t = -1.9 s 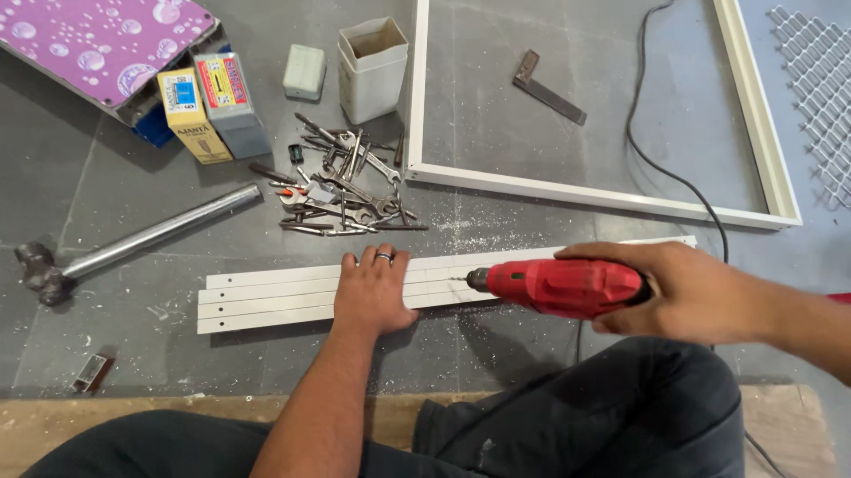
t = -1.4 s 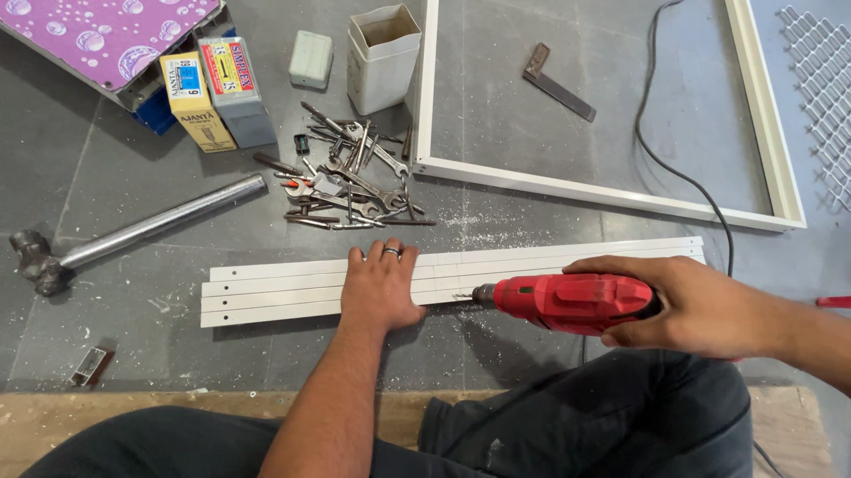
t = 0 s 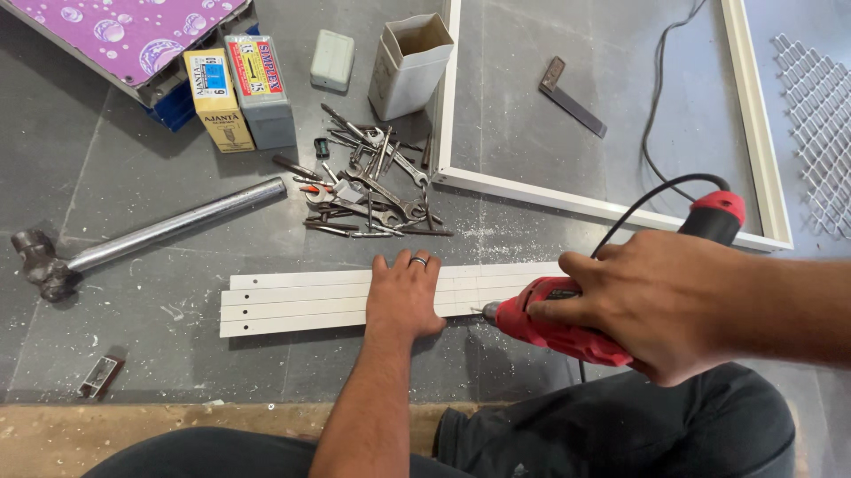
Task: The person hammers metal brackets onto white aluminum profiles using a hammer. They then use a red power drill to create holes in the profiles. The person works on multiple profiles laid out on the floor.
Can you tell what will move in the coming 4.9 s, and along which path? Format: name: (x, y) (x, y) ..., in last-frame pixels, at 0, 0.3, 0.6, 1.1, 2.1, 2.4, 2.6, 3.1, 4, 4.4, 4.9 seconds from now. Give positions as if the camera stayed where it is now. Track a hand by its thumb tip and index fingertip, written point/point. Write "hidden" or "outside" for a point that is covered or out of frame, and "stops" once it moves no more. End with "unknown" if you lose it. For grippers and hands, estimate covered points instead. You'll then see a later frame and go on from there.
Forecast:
red corded power drill: (585, 316) (587, 312) (581, 307) (572, 306) (573, 309) (573, 312) (567, 310) (560, 296) (600, 289) (589, 293) (581, 297)
right hand: (645, 345)/(543, 307) (631, 341)/(538, 309) (635, 326)/(537, 309) (628, 336)/(535, 309) (625, 353)/(554, 279) (636, 350)/(546, 292) (641, 343)/(536, 305) (624, 313)/(525, 302) (652, 331)/(592, 260) (635, 335)/(578, 264) (635, 336)/(558, 283)

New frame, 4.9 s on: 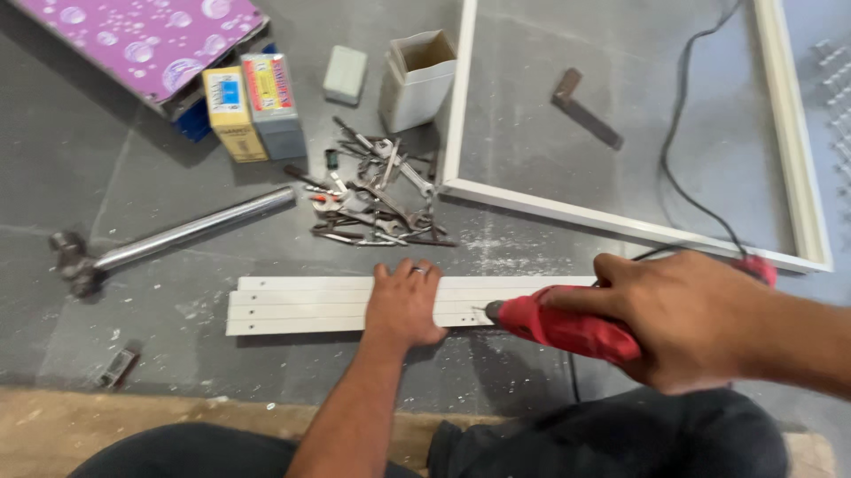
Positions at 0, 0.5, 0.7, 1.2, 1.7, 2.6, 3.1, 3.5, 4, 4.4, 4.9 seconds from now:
red corded power drill: (578, 321) (575, 305) (570, 301) (564, 301) (566, 304) (560, 301) (551, 303) (562, 300) stops
left hand: (443, 331)/(434, 273) (441, 329)/(435, 277) (444, 329)/(438, 274) (455, 346)/(431, 270) (456, 337)/(434, 270) (453, 332)/(435, 269) (453, 332)/(436, 270) (452, 330)/(436, 269) (451, 330)/(434, 266) (455, 334)/(433, 268) (458, 338)/(435, 265)
right hand: (631, 366)/(556, 304) (637, 315)/(535, 305) (640, 317)/(535, 308) (618, 320)/(525, 309) (625, 311)/(530, 305) (605, 325)/(526, 290) (591, 332)/(533, 281) (613, 318)/(528, 290) (618, 307)/(520, 303) (619, 311)/(515, 304) (625, 308)/(541, 293)

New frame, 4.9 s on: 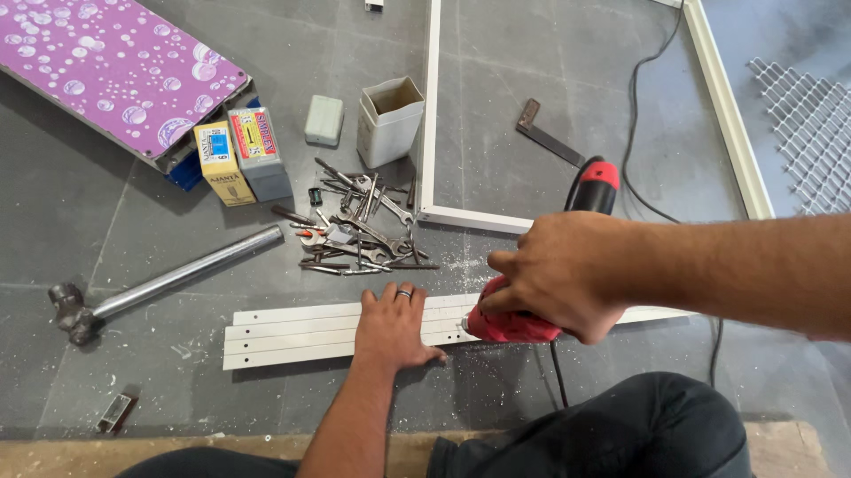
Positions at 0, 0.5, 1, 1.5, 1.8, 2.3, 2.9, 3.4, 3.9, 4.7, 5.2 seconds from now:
red corded power drill: (525, 308) (535, 312) (527, 305) (527, 307) (518, 305) (530, 308) (532, 322) (525, 306) (503, 309) (547, 292) (530, 295)
left hand: (443, 361)/(415, 291) (425, 361)/(410, 286) (423, 351)/(402, 292) stops
right hand: (578, 312)/(506, 307) (587, 317)/(516, 307) (581, 317)/(495, 311) (573, 327)/(490, 311) (558, 323)/(477, 304) (581, 338)/(517, 283) (586, 351)/(512, 303) (589, 323)/(501, 311) (545, 322)/(457, 312) (586, 332)/(539, 266) (584, 317)/(509, 285)

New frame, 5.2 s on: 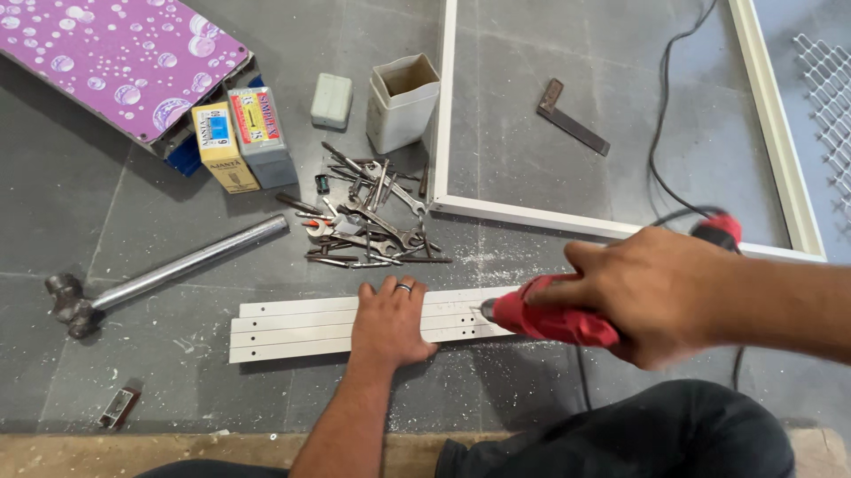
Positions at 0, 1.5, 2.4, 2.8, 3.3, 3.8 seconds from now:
right hand: (621, 341)/(535, 297) (589, 325)/(520, 302) (593, 341)/(548, 267) (594, 342)/(549, 271) (593, 340)/(546, 265) (596, 338)/(552, 264)

